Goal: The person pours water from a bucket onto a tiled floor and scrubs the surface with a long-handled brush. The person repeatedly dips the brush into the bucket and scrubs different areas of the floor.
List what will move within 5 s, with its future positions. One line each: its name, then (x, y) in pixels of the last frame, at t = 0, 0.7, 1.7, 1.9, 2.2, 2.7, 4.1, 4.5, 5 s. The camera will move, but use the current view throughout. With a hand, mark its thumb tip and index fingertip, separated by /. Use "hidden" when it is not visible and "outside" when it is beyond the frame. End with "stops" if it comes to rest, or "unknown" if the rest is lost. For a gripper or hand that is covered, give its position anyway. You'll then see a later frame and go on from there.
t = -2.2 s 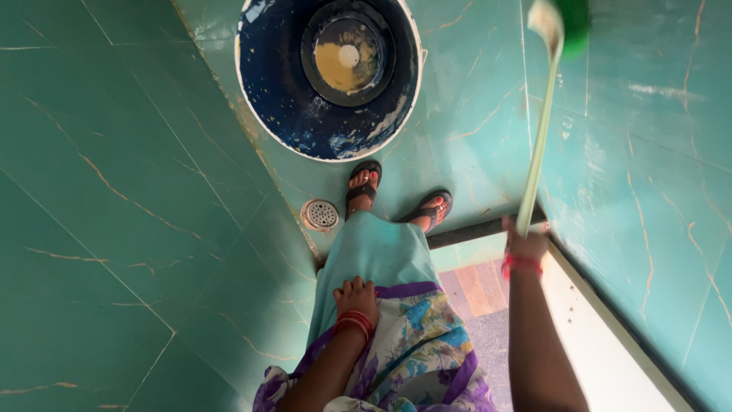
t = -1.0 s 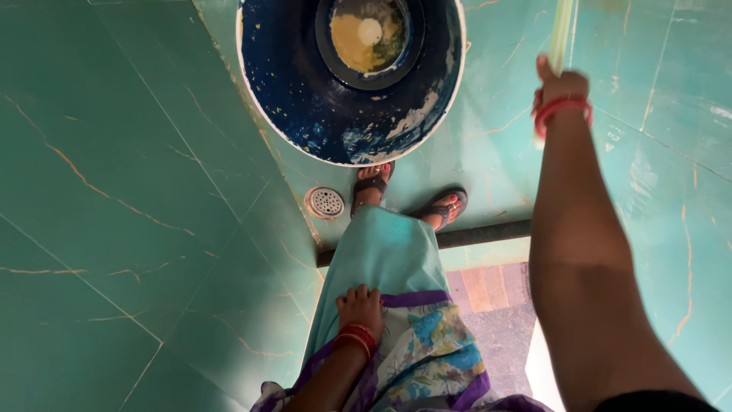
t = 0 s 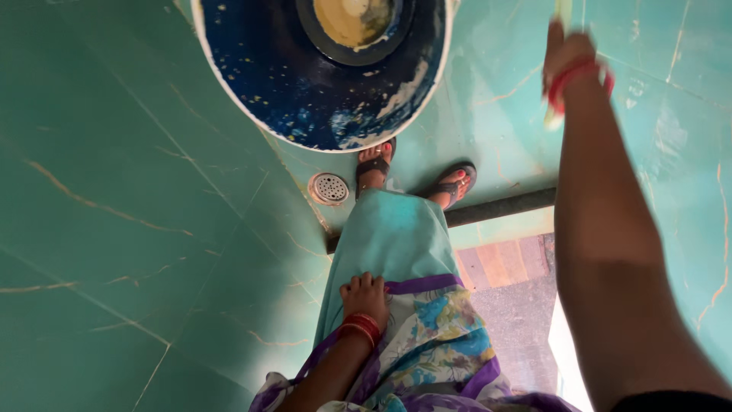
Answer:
long-handled green scrub brush: (563, 7) (556, 188) (544, 93) (527, 126) (506, 120) (537, 27) (551, 212) (549, 206) (484, 152)
right hand: (550, 50)/(552, 82) (541, 259)/(561, 262) (529, 166)/(548, 168) (520, 87)/(528, 70) (492, 193)/(493, 192) (516, 128)/(531, 72) (539, 269)/(535, 285) (535, 274)/(542, 283) (495, 232)/(507, 231)

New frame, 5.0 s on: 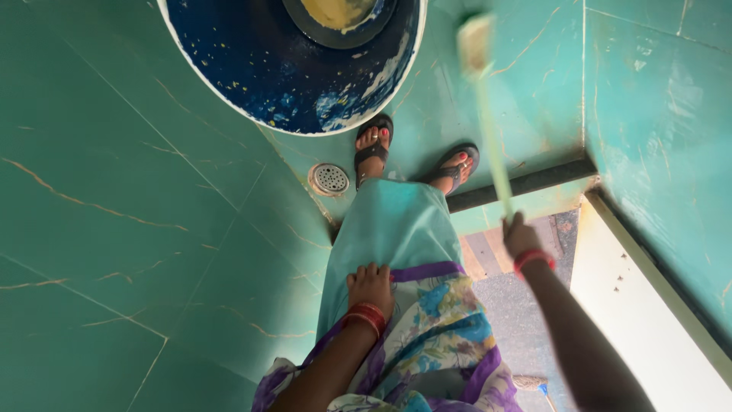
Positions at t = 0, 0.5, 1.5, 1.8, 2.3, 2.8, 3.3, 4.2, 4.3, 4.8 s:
long-handled green scrub brush: (489, 132) (450, 130) (546, 128) (554, 183) (530, 209) (529, 219) (546, 224) (608, 143) (617, 146) (630, 96)
right hand: (504, 214)/(517, 213) (472, 209)/(487, 209) (529, 209)/(542, 214) (534, 247)/(538, 258) (499, 238)/(478, 244) (507, 274)/(503, 286) (514, 270)/(514, 279) (587, 258)/(588, 267) (588, 265)/(589, 274) (587, 219)/(592, 232)

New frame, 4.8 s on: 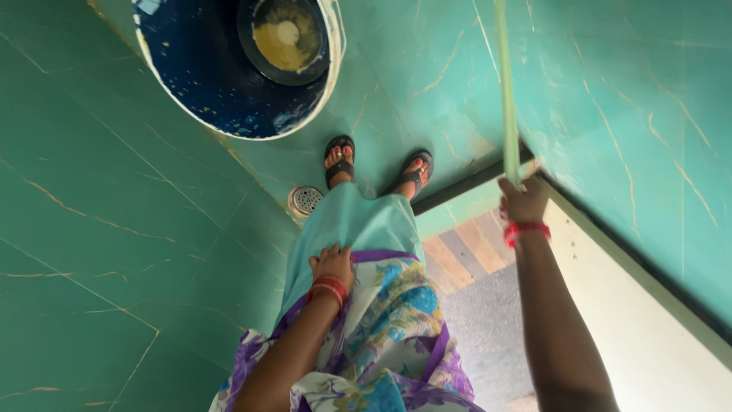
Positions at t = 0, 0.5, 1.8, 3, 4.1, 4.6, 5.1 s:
long-handled green scrub brush: (507, 80) (437, 98) (357, 197) (520, 252) (516, 219) (534, 230) (531, 249)
worn cream bucket with blue interior: (245, 51) (245, 51) (313, 150) (344, 107) (287, 89) (290, 101) (295, 100)
left hand: (348, 264)/(347, 255) (207, 134)/(229, 132) (317, 197)/(265, 181) (303, 113)/(266, 109) (237, 120)/(231, 132) (245, 124)/(231, 135) (253, 133)/(240, 140)
right hand: (503, 184)/(510, 194) (465, 229)/(466, 234) (382, 213)/(380, 231) (492, 311)/(497, 304) (490, 289)/(479, 281) (516, 298)/(507, 288) (510, 309)/(498, 309)

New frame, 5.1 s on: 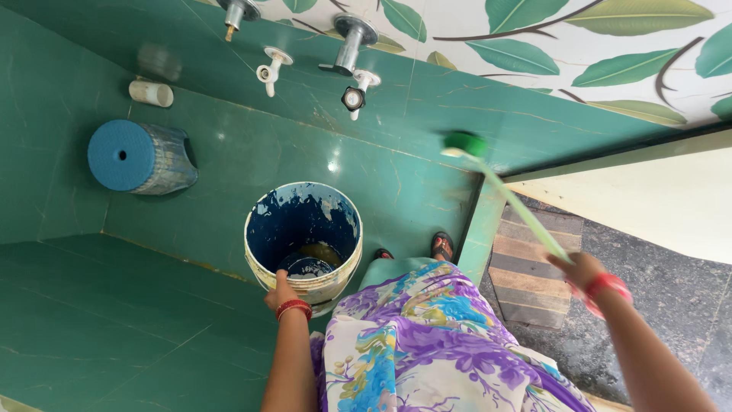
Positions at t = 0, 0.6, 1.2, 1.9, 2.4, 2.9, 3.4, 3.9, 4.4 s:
long-handled green scrub brush: (517, 206) (452, 177) (465, 165) (445, 158) (376, 199) (329, 216) (450, 195) (443, 157) (482, 156)
worn cream bucket with blue interior: (304, 244) (310, 247) (324, 216) (306, 208) (308, 205) (304, 206) (300, 205) (298, 204) (305, 198)
left hand: (284, 269)/(288, 280) (289, 278)/(293, 285) (305, 251)/(295, 259) (305, 225)/(284, 233) (309, 221)/(288, 231) (308, 226)/(285, 234) (319, 207)/(292, 219) (321, 209)/(295, 220) (315, 213)/(291, 221)
right hand: (546, 257)/(551, 266) (473, 214)/(492, 227) (481, 191)/(492, 202) (477, 182)/(490, 192) (418, 212)/(430, 222) (346, 221)/(355, 228) (491, 234)/(505, 232) (475, 193)/(485, 187) (512, 208)/(532, 200)

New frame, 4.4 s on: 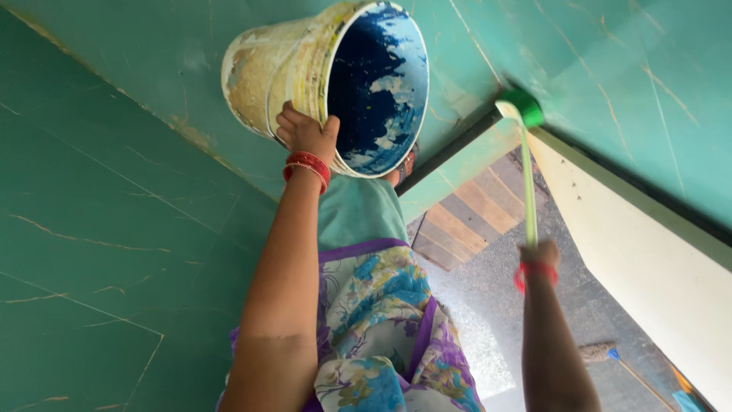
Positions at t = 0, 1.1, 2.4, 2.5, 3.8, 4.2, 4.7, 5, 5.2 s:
long-handled green scrub brush: (528, 177) (570, 190) (569, 192) (593, 221) (560, 156) (503, 111) (365, 128) (334, 121) (335, 111)
worn cream bucket with blue interior: (327, 88) (336, 91) (332, 90) (333, 90) (323, 91) (325, 92) (306, 86) stops
left hand: (332, 123)/(285, 105) (331, 124)/(286, 104) (318, 128)/(279, 104) (321, 127)/(279, 104) (311, 128)/(271, 109) (311, 119)/(269, 102) (311, 113)/(262, 90) (309, 113)/(261, 88) (308, 120)/(262, 91)
right hand: (515, 247)/(535, 252) (573, 241)/(574, 242) (579, 267)/(571, 261) (599, 314)/(588, 303) (594, 234)/(583, 228) (535, 209)/(529, 216) (423, 191)/(416, 149) (376, 176)/(374, 141) (400, 175)/(385, 139)

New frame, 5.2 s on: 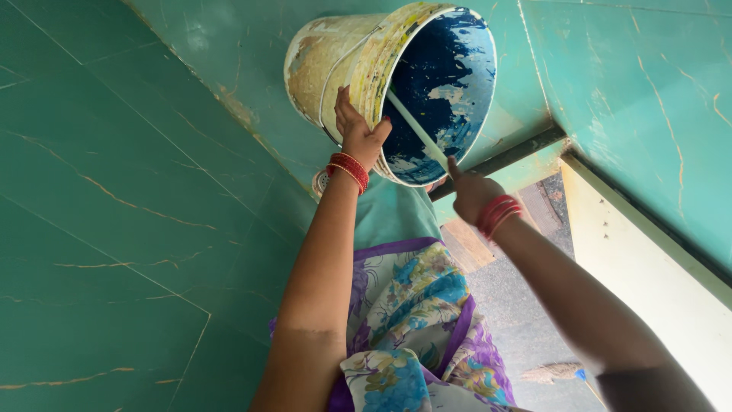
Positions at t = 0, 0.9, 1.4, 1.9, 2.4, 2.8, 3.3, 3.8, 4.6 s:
long-handled green scrub brush: (409, 119) (472, 191) (476, 191) (600, 121) (600, 158) (612, 92) (604, 32) (594, 57) (589, 63)
worn cream bucket with blue interior: (392, 89) (391, 104) (392, 107) (395, 74) (397, 81) (402, 84) (394, 92) (398, 86) (400, 83)
left hand: (385, 124)/(345, 87) (456, 176)/(416, 140) (443, 147)/(396, 114) (402, 97)/(351, 84) (399, 99)/(354, 79) (395, 111)/(353, 85) (397, 114)/(353, 88) (400, 109)/(355, 84) (399, 110)/(356, 81)
right hand: (464, 195)/(454, 155) (485, 215)/(469, 181) (519, 252)/(523, 246) (569, 251)/(585, 255) (568, 273)/(580, 285) (571, 224)/(581, 232) (574, 174)/(591, 190) (572, 201)/(583, 210) (565, 189)/(579, 207)

